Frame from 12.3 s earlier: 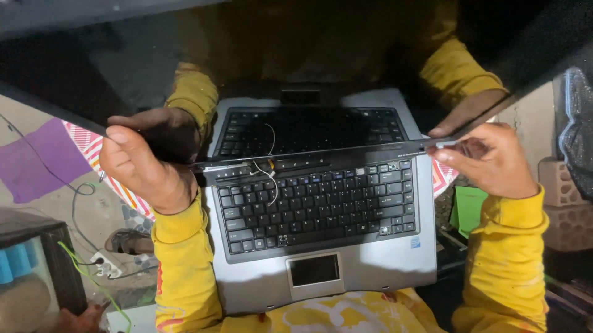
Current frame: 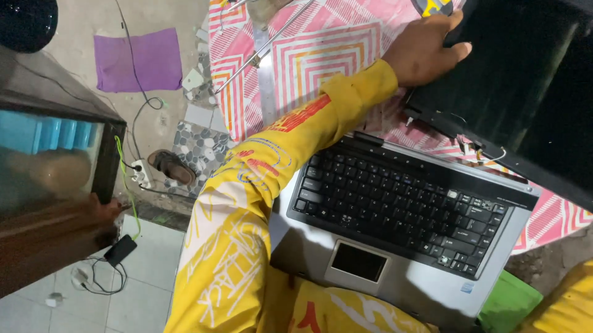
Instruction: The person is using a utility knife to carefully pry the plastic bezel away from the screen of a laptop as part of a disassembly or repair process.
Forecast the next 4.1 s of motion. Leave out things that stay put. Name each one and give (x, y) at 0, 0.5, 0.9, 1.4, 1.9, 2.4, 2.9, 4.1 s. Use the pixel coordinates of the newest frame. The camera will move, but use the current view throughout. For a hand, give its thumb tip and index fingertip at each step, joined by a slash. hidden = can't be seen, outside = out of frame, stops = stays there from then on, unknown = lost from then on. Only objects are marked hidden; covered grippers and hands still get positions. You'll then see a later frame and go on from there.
black laptop screen panel: (519, 83) (535, 96) (535, 96) (535, 96) (535, 96) (535, 96) (535, 96) (546, 104)
yellow and black utility knife: (434, 6) (436, 13) (435, 39) (491, 194) (579, 205) (579, 217) (570, 217) outside
left hand: (468, 46)/(461, 13) (449, 33)/(460, 18) (438, 52)/(467, 47) (491, 261)/(516, 259) (456, 154)/(470, 139) (470, 191)/(451, 159) (469, 191)/(451, 159) (475, 162)/(483, 149)

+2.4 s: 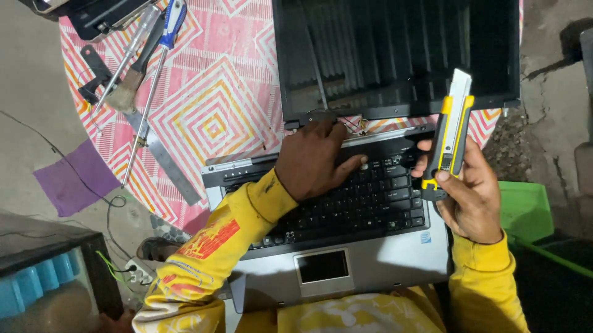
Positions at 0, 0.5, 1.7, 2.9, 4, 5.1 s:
black laptop screen panel: (397, 44) (397, 44) (400, 44) (377, 110) (375, 120) (363, 119)
yellow and black utility knife: (449, 137) (446, 139) (554, 77) (512, 188) (377, 231) (365, 232)
left hand: (365, 156)/(340, 136) (365, 157)/(340, 137) (366, 126)/(366, 111) (356, 196)/(361, 204) (347, 200)/(341, 196) (341, 199)/(334, 201)
right hand: (438, 171)/(443, 129) (434, 176)/(434, 147) (522, 81)/(550, 74) (529, 171)/(506, 174) (377, 256)/(386, 218) (362, 256)/(364, 230)

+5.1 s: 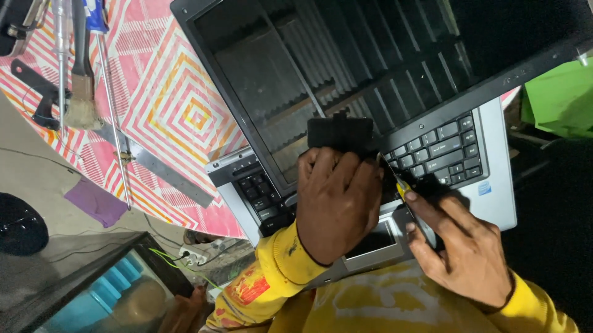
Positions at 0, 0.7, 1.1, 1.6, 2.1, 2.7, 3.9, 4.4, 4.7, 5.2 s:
black laptop screen panel: (380, 56) (379, 46) (382, 49) (385, 50) (379, 48) (392, 51) outside outside outside hidden
yellow and black utility knife: (410, 199) (407, 196) (408, 196) (406, 199) (403, 197) (410, 201) (563, 134) outside outside hidden
left hand: (374, 172)/(366, 177) (373, 177)/(366, 179) (370, 177)/(365, 181) (367, 175)/(366, 178) (370, 169)/(365, 175) (375, 182)/(372, 173) (361, 182)/(360, 168) (333, 177)/(328, 141) (338, 175)/(329, 136) unknown
right hand: (413, 226)/(409, 196) (413, 224)/(404, 197) (414, 226)/(407, 193) (411, 226)/(404, 195) (408, 223)/(403, 194) (413, 226)/(413, 190) (530, 161)/outside outside outside outside

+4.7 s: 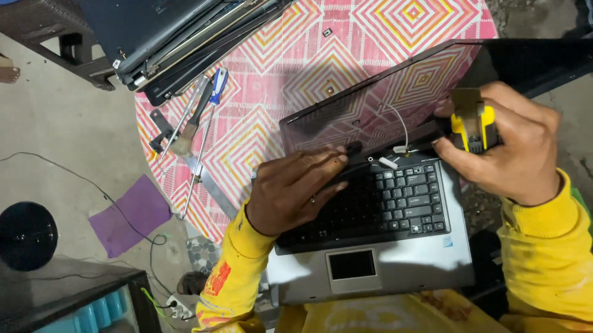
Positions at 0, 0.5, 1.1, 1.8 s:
black laptop screen panel: (408, 106) (430, 81) (440, 55) outside
yellow and black utility knife: (473, 122) (481, 80) (491, 34) (478, 108)
left hand: (347, 180)/(346, 161) (364, 142)/(404, 104) (361, 94)/(390, 63) (342, 39)/(352, 35)
right hand: (438, 127)/(448, 113) (438, 106)/(461, 92) (442, 73)/(471, 34) (475, 119)/(492, 53)

